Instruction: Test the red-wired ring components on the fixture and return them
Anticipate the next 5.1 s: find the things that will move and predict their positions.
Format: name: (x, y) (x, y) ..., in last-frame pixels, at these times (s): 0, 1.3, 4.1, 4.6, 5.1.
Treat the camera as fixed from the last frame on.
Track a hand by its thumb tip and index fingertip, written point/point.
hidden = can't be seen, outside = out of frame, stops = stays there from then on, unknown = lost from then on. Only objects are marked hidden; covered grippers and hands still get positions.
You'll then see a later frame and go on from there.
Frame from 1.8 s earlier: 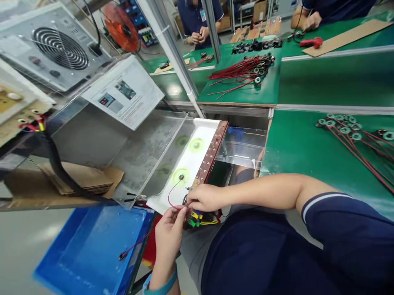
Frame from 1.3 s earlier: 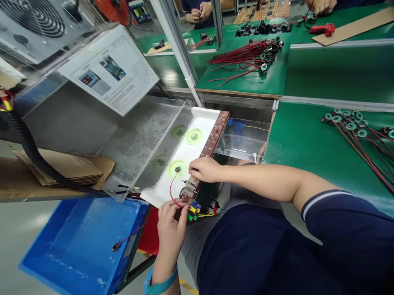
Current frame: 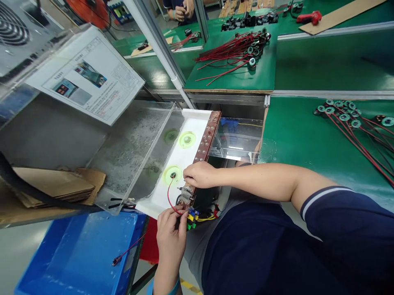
right hand: (186, 180)/(188, 181) (186, 181)/(187, 181) (335, 80)/(339, 78) (336, 28)/(327, 28) (155, 183)/(143, 189)

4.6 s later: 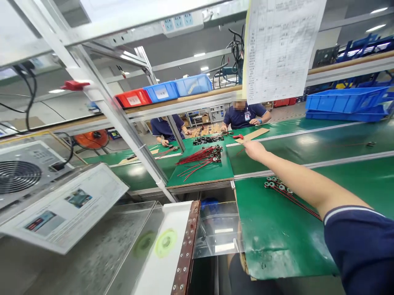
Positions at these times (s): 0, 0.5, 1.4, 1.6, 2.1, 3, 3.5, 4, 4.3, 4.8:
red-wired ring component: (238, 141) outside outside outside outside outside outside outside outside outside
right hand: (247, 150)/(244, 149) outside outside outside outside outside (173, 272)/(171, 278) (173, 273)/(171, 279) stops

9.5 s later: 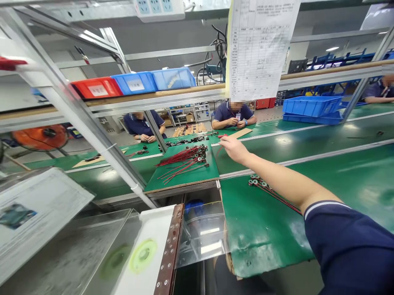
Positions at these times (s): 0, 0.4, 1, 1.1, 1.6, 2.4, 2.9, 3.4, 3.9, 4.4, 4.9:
red-wired ring component: (220, 144) outside outside outside outside outside outside outside outside outside outside
right hand: (225, 146)/(218, 145) outside outside outside outside outside outside outside outside outside outside

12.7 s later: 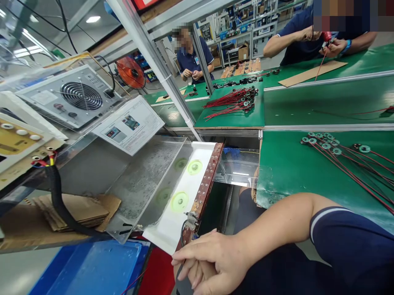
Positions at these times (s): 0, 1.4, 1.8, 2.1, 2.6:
red-wired ring component: (363, 112) (328, 107) (310, 101) (208, 144) (143, 270)
right hand: outside/(169, 256) (350, 108)/(353, 107) (339, 97)/(333, 95) (268, 101)/(256, 91) (172, 202)/(171, 203)

